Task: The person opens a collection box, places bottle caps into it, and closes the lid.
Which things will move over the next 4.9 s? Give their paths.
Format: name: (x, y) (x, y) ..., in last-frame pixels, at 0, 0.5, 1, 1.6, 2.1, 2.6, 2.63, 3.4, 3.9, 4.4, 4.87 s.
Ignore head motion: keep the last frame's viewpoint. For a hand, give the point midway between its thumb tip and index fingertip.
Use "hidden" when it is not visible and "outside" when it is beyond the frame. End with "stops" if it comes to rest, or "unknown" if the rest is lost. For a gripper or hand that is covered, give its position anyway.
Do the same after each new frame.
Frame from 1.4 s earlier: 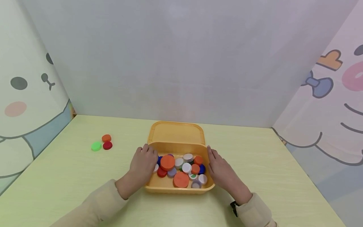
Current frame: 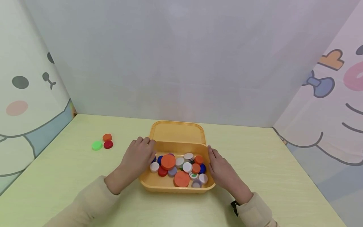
dark red bottle cap: (108, 144) (108, 144) (108, 144) (108, 144) (110, 144) (112, 144) (113, 144) (130, 142) (146, 147) (156, 163) (157, 170)
left hand: (152, 151) (130, 143) (108, 144) (104, 146) (104, 148) (106, 148) (106, 147) (126, 146) (143, 152) (154, 167) (154, 172)

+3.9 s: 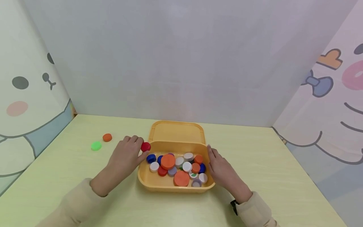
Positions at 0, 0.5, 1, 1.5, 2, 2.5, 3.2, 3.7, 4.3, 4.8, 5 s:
dark red bottle cap: (146, 147) (155, 163) (156, 170) (156, 172) (156, 173) stops
left hand: (143, 152) (153, 167) (154, 172) (152, 171) (151, 172) (153, 165) (128, 148) (106, 145) (95, 150) (91, 152) (92, 151)

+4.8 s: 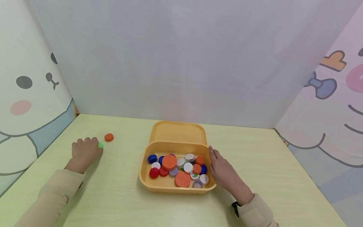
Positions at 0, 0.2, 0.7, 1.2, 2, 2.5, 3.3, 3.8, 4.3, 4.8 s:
bright green bottle cap: (100, 145) (101, 145) (109, 143) (129, 145) (159, 168) (165, 176) (166, 179) stops
left hand: (93, 151) (94, 150) (104, 147) (125, 149) (158, 171) (164, 181) (166, 183) (165, 183) (162, 171) (148, 153)

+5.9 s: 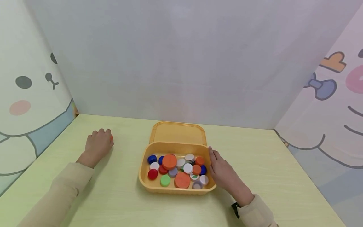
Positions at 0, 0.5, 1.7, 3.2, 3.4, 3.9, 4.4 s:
small orange bottle cap: (112, 137) (110, 137) (123, 136) (159, 175) (159, 177) stops
left hand: (106, 140) (104, 141) (118, 139) (159, 178) stops

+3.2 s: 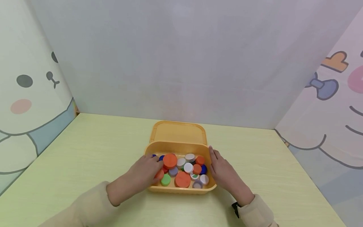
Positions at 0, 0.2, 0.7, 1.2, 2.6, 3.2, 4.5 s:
small orange bottle cap: (159, 174) (159, 176) (160, 178) (161, 178) (161, 182) stops
left hand: (160, 177) (159, 179) (159, 180) (158, 179) (148, 136) (147, 138) (146, 141)

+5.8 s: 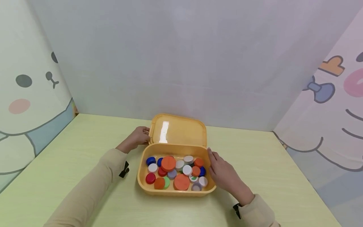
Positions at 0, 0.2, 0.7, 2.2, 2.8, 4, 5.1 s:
yellow plastic box lid: (178, 132) (178, 131) (177, 128) (182, 129) (182, 143) (179, 162) (178, 166)
left hand: (149, 137) (149, 137) (147, 136) (149, 133) (147, 145) (143, 159) (150, 151)
right hand: (209, 159) (209, 159) (209, 155) (213, 137) (213, 148) (212, 161) (206, 156)

